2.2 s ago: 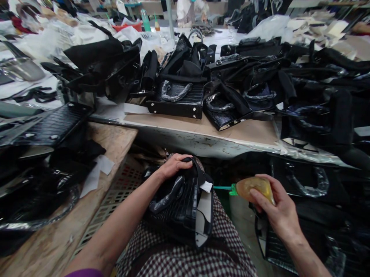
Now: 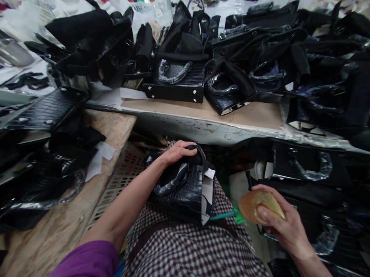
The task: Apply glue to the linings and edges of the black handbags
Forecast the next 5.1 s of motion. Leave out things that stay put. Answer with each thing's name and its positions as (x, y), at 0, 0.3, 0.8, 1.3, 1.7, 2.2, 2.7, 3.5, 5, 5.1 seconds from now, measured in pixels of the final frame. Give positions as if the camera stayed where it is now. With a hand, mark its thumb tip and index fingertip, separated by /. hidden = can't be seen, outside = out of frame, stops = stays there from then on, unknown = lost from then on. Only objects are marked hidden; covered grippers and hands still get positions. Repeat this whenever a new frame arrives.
black crocodile-pattern handbag: (183, 187) (183, 186) (183, 187) (183, 182) (189, 157) (182, 173) (153, 188) (146, 203) (138, 220) (138, 220)
amber glue bottle with green nozzle: (257, 208) (256, 188) (255, 187) (264, 197) (273, 193) (258, 193) (260, 206) (223, 197) stops
left hand: (199, 153)/(199, 154) (198, 153)/(199, 154) (199, 153)/(200, 154) (197, 147)/(198, 150) (186, 139)/(188, 139) (187, 169)/(191, 167) (160, 205)/(167, 204) (153, 213)/(157, 212) (148, 245)/(149, 243) (147, 244)/(149, 242)
right hand: (257, 202)/(256, 189) (256, 186)/(260, 176) (254, 185)/(257, 176) (270, 193)/(262, 182) (279, 191)/(275, 180) (259, 191)/(262, 181) (261, 205)/(258, 191) (220, 201)/(225, 185) (220, 197)/(223, 183) (220, 198)/(223, 183)

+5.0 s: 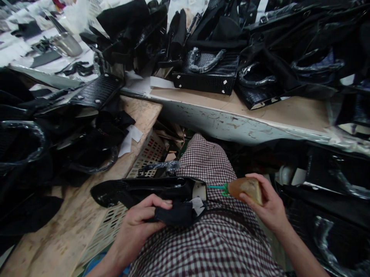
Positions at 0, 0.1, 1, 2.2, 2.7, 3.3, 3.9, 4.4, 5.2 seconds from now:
black crocodile-pattern handbag: (162, 195) (162, 196) (160, 199) (156, 204) (157, 202) (157, 200) (157, 200) (158, 200) (159, 197)
amber glue bottle with green nozzle: (244, 190) (243, 191) (243, 197) (241, 196) (238, 202) (243, 195) stops
left hand: (170, 219)/(170, 217) (169, 217)/(170, 216) (169, 225)/(169, 225) (169, 237)/(169, 236) (169, 228)/(169, 230) (169, 224)/(169, 226) (170, 225)/(170, 227) (169, 226)/(171, 226) (168, 219)/(171, 220)
right hand: (241, 192)/(245, 179) (240, 193)/(245, 179) (242, 198)/(245, 184) (240, 191)/(243, 183) (238, 196)/(236, 190) (241, 192)/(246, 183) (239, 191)/(242, 185) (238, 193)/(239, 187) (238, 197)/(243, 185)

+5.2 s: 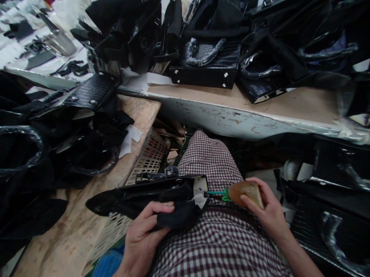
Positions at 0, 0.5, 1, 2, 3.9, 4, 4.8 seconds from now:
black crocodile-pattern handbag: (161, 198) (162, 182) (179, 178) (236, 202) (213, 156) (215, 147) (229, 157)
amber glue bottle with green nozzle: (244, 194) (262, 190) (329, 208) (337, 203) hidden outside (346, 197)
left hand: (171, 220)/(174, 221) (165, 197)/(170, 196) (160, 162)/(158, 161) (197, 165)/(194, 153) (220, 119)/(225, 118) (226, 116)/(232, 115) (260, 136)/(256, 138)
right hand: (242, 195)/(247, 182) (270, 190)/(260, 180) (348, 216)/(303, 183) outside/(317, 184) unknown

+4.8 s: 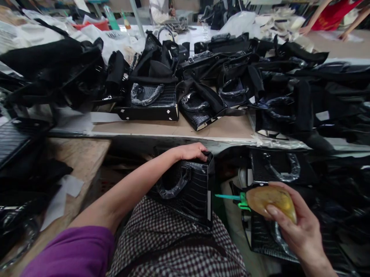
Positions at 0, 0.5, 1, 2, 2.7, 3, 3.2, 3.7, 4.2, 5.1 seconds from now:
black crocodile-pattern handbag: (185, 189) (186, 190) (186, 192) (187, 193) (186, 194) (186, 194) (187, 194) (186, 195) (182, 193) (150, 184)
amber glue bottle with green nozzle: (268, 202) (259, 200) (259, 219) (261, 231) (259, 213) (258, 223) (260, 214) (259, 227) (272, 225) (241, 201)
left hand: (206, 162)/(205, 163) (207, 163)/(206, 164) (208, 165)/(208, 167) (207, 165)/(209, 167) (208, 167)/(208, 169) (208, 167)/(207, 168) (209, 167)/(206, 168) (209, 167)/(207, 168) (200, 163)/(203, 164) (159, 170)/(168, 175)
right hand: (266, 203)/(271, 187) (256, 204)/(264, 186) (258, 225)/(257, 201) (260, 230)/(261, 211) (256, 217)/(262, 200) (256, 224)/(259, 205) (257, 220)/(265, 201) (259, 232)/(262, 210) (276, 225)/(269, 206) (244, 201)/(244, 189)

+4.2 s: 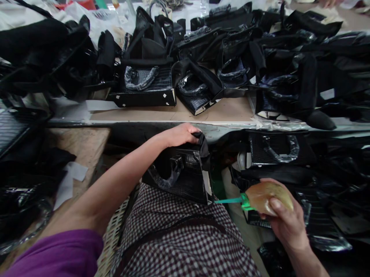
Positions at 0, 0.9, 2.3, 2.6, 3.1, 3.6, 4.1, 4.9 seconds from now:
black crocodile-pattern handbag: (180, 173) (148, 165) (147, 162) (146, 164) (144, 167) (143, 169) (140, 179) (142, 184)
amber glue bottle with green nozzle: (266, 199) (238, 179) (221, 170) (220, 171) (221, 176) (221, 173) (221, 177) (221, 190)
left hand: (197, 144)/(201, 146) (156, 151)/(166, 156) (158, 155)/(166, 158) (158, 156)/(166, 160) (160, 160)/(166, 165) (158, 162)/(165, 168) (154, 177)/(161, 181) (157, 187)/(164, 191)
right hand: (269, 197)/(264, 183) (240, 179)/(241, 169) (219, 168)/(223, 162) (218, 169)/(222, 163) (218, 172)/(223, 166) (219, 172)/(225, 164) (218, 173)/(223, 168) (219, 186)/(221, 179)

